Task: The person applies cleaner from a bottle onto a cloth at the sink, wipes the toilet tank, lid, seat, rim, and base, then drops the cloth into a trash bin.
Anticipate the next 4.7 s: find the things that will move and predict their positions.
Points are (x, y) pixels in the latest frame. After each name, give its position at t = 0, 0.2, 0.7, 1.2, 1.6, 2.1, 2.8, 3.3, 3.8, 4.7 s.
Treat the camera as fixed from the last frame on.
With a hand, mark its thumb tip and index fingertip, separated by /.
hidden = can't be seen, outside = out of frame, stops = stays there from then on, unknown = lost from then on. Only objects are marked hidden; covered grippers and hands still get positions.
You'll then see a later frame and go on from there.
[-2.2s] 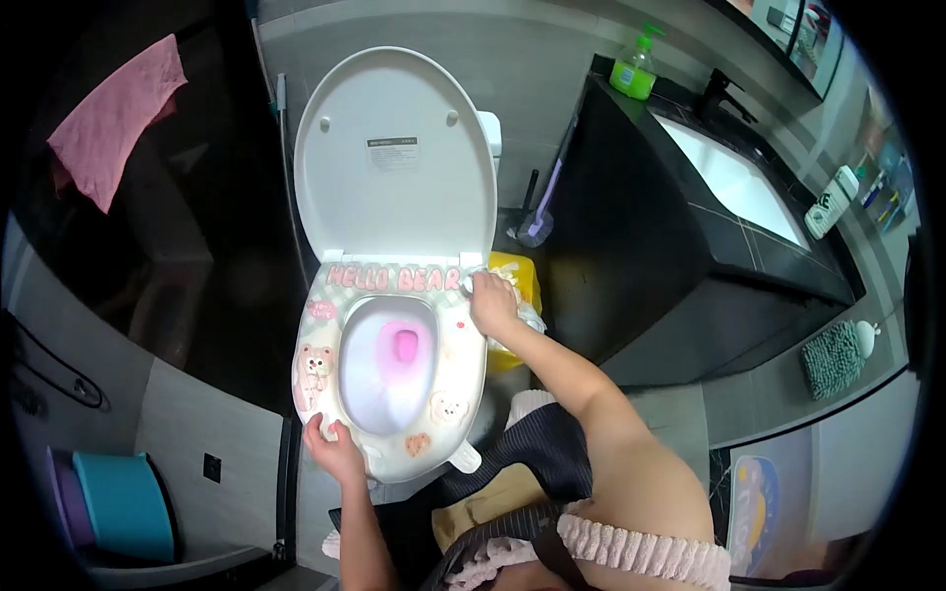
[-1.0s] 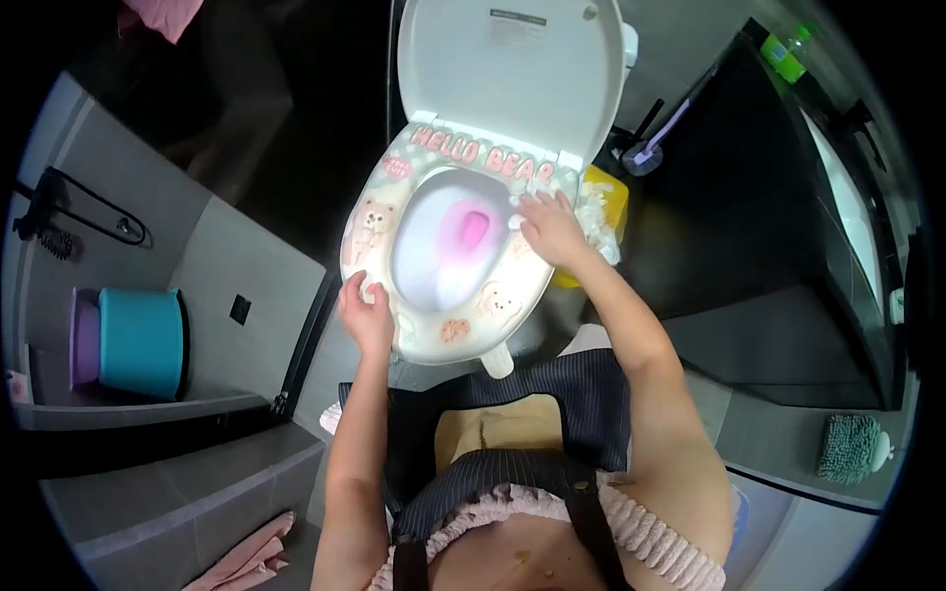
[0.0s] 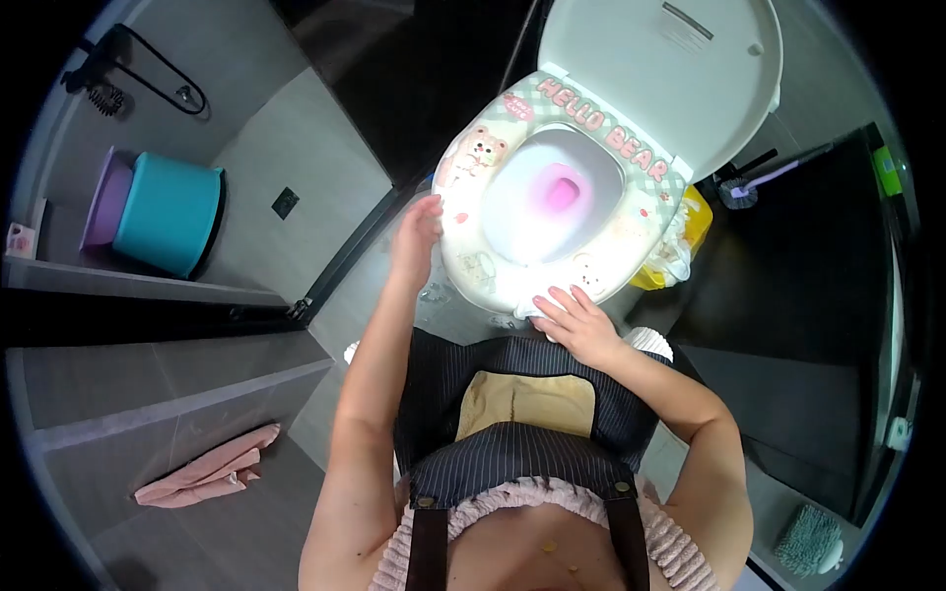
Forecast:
white cleaning cloth: (529, 312) (495, 301) (473, 249) (451, 200) (455, 190) (535, 190) (630, 197) (673, 181) (509, 85) (634, 233)
left hand: (419, 203)/(438, 199) (389, 205)/(418, 199) (400, 214)/(397, 203) (445, 205)/(424, 189) (433, 207)/(420, 197) (442, 199)/(423, 193) (448, 198)/(427, 190) (447, 200)/(427, 196) (447, 201)/(425, 192) (484, 256)/(461, 212)
right hand: (555, 331)/(533, 315) (501, 316)/(478, 301) (457, 185)/(454, 169) (459, 213)/(442, 202) (458, 227)/(447, 193) (485, 267)/(495, 238) (617, 212)/(614, 208) (637, 199)/(648, 171) (497, 103)/(501, 84) (632, 247)/(638, 225)

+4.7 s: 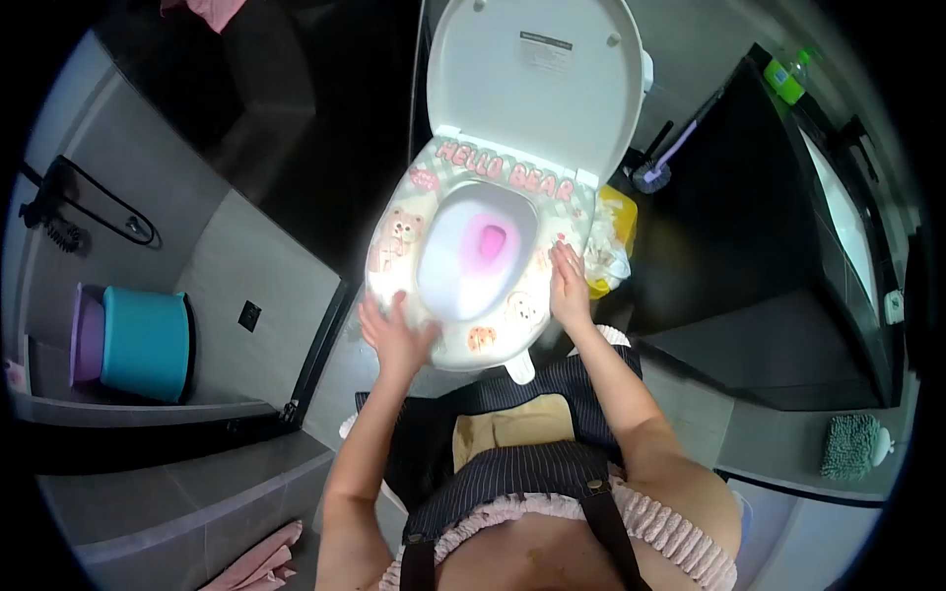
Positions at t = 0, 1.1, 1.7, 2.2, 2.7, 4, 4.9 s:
white cleaning cloth: (556, 257) (587, 332) (648, 211) (608, 292) (624, 233) (492, 124) (480, 11)
toilet seat with bear-print cover: (476, 251) (478, 235) (539, 108) (553, 78) (534, 72) stops
left hand: (427, 323)/(396, 292) (516, 271)/(501, 257) (588, 22)/(569, 10) outside outside (283, 443)/(270, 436) (325, 450)/(310, 445)
right hand: (558, 269)/(557, 248) (564, 335)/(565, 321) (645, 215)/(655, 204) (613, 275)/(614, 272) (635, 222)/(635, 228) (487, 129)/(490, 131) (483, 47)/(469, 30)

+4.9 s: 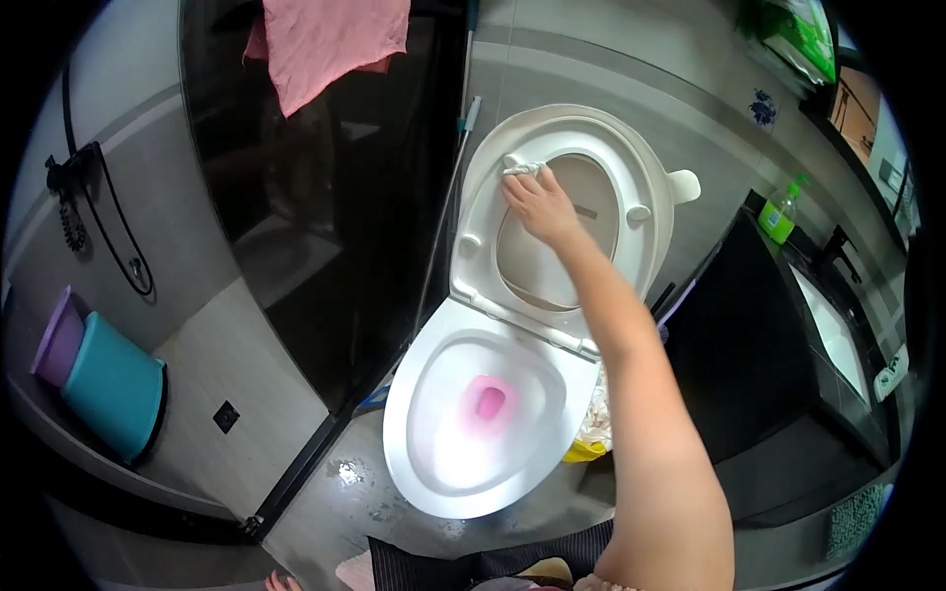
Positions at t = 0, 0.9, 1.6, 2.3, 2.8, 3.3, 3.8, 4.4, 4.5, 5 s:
white cleaning cloth: (522, 171) (510, 167) (555, 156) (630, 333) (589, 418) (579, 429) (463, 499) (425, 500) (411, 489) (373, 416)
left hand: (291, 576)/(274, 567) (302, 576)/(287, 570) (301, 582)/(287, 577) (293, 568)/(282, 559) (289, 539)/(273, 525) (288, 532)/(272, 508) (284, 537)/(263, 516) (275, 581)/(251, 562) (276, 589)/(252, 572) outside
right hand: (520, 210)/(509, 190) (488, 209)/(496, 173) (573, 184)/(550, 154) (638, 333)/(633, 328) (580, 420)/(591, 409) (563, 453)/(569, 436) (472, 513)/(469, 500) (439, 521)/(426, 496) (419, 524)/(404, 486) (375, 453)/(375, 426)

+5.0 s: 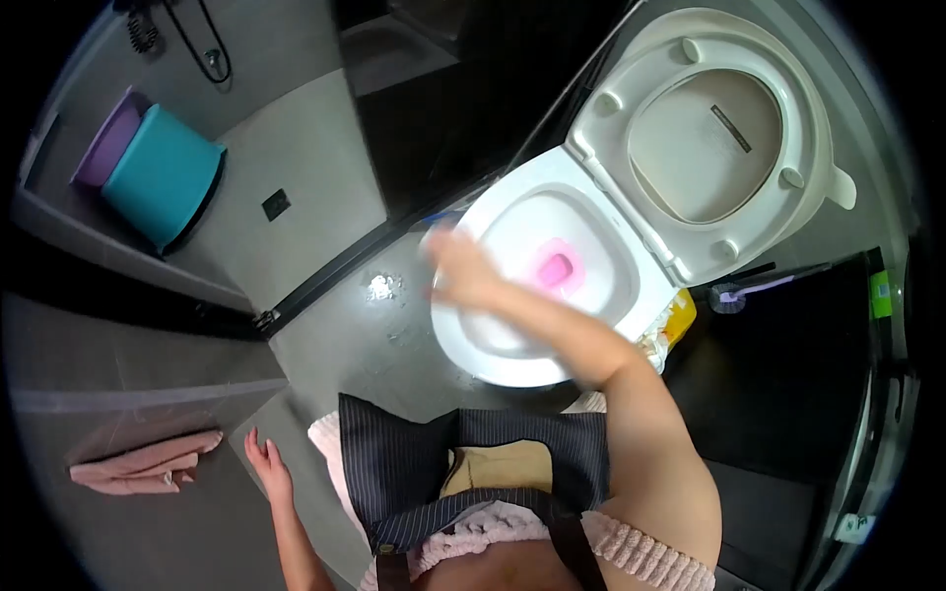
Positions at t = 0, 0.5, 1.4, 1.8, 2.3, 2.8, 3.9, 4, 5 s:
white cleaning cloth: (438, 236) (529, 189) (517, 213) (529, 365) (546, 368) (591, 340) (424, 319) (440, 250) (538, 368)
left hand: (266, 441)/(252, 426) (262, 422)/(247, 405) (264, 411)/(248, 388) (274, 394)/(258, 370) (276, 392)/(262, 369) (282, 412)/(267, 395) (262, 430)/(249, 415) (262, 422)/(248, 408) (263, 374)/(250, 354)
right hand: (424, 278)/(434, 248) (489, 175)/(532, 181) (478, 201)/(514, 212) (511, 382)/(529, 360) (538, 375)/(548, 355) (597, 338)/(597, 331) (405, 324)/(457, 294) (420, 251)/(477, 239) (549, 394)/(533, 369)

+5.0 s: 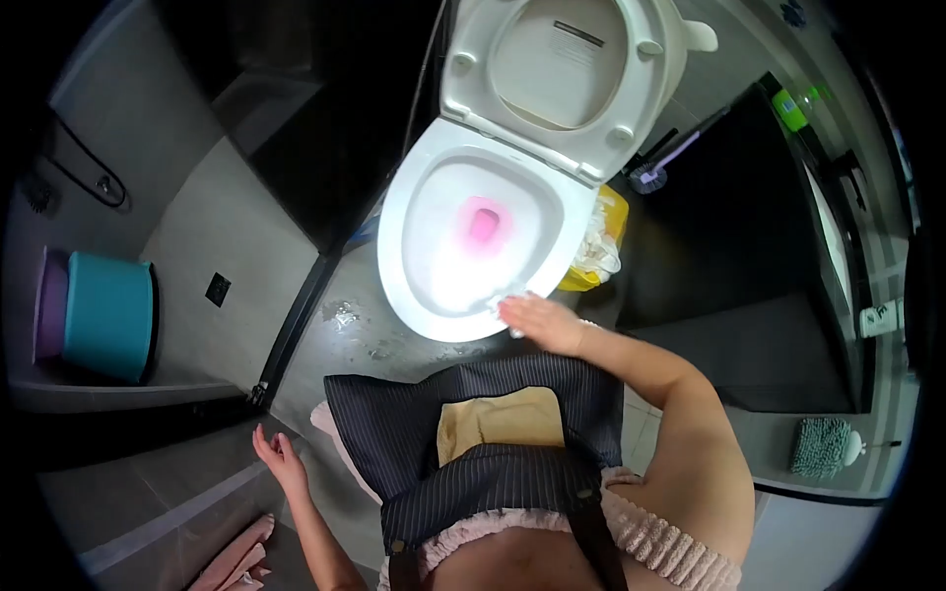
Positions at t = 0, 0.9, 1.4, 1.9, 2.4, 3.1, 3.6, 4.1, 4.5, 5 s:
white cleaning cloth: (504, 309) (553, 259) (551, 297) (519, 289) (494, 299) (503, 289) (510, 283) hidden hidden hidden
left hand: (278, 435)/(259, 424) (285, 436)/(260, 422) (304, 375)/(281, 349) (349, 347)/(340, 307) (300, 328)/(289, 295) (261, 383)/(248, 353) (287, 392)/(275, 366) (290, 383)/(275, 357) (315, 382)/(301, 359) (322, 380)/(311, 352)
right hand: (525, 326)/(499, 311) (548, 264)/(551, 255) (554, 299)/(553, 289) (520, 273)/(520, 266) (496, 299)/(497, 296) (491, 294)/(487, 295) (508, 291)/(502, 293) (500, 300)/(496, 297) (504, 295)/(502, 296) (482, 321)/(476, 320)

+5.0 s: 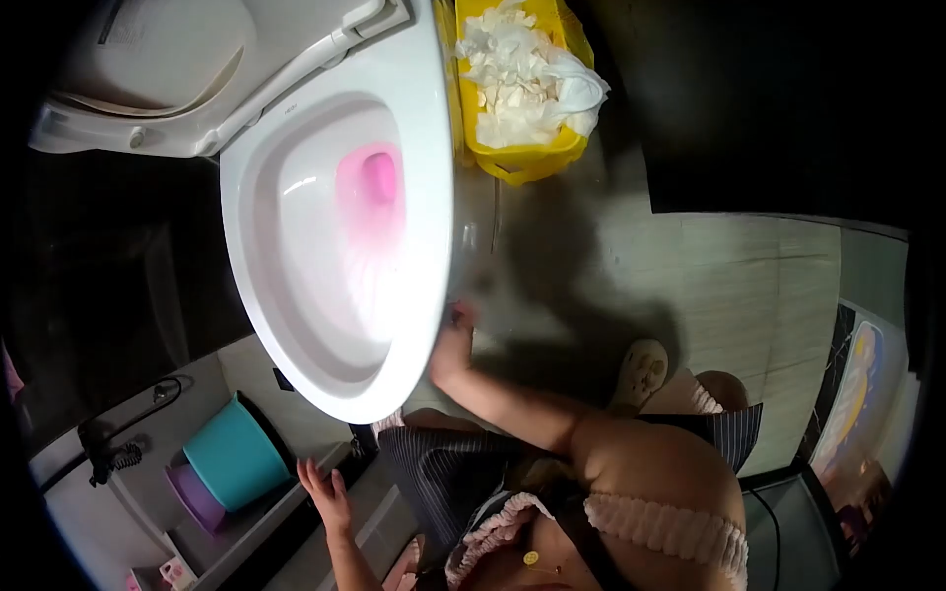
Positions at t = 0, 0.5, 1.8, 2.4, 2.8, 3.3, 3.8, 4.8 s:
left hand: (334, 472)/(311, 457) (328, 481)/(306, 465) (456, 513)/(444, 514) (437, 512)/(432, 511) (435, 518)/(432, 516) (446, 528)/(443, 527) (451, 529)/(448, 530) (467, 503)/(459, 504)
right hand: (457, 300)/(451, 302) (424, 315)/(410, 310) (439, 315)/(433, 304) (416, 306)/(410, 296) (398, 303)/(398, 300) (419, 295)/(416, 290) (402, 288)/(395, 283) (399, 281)/(398, 270)

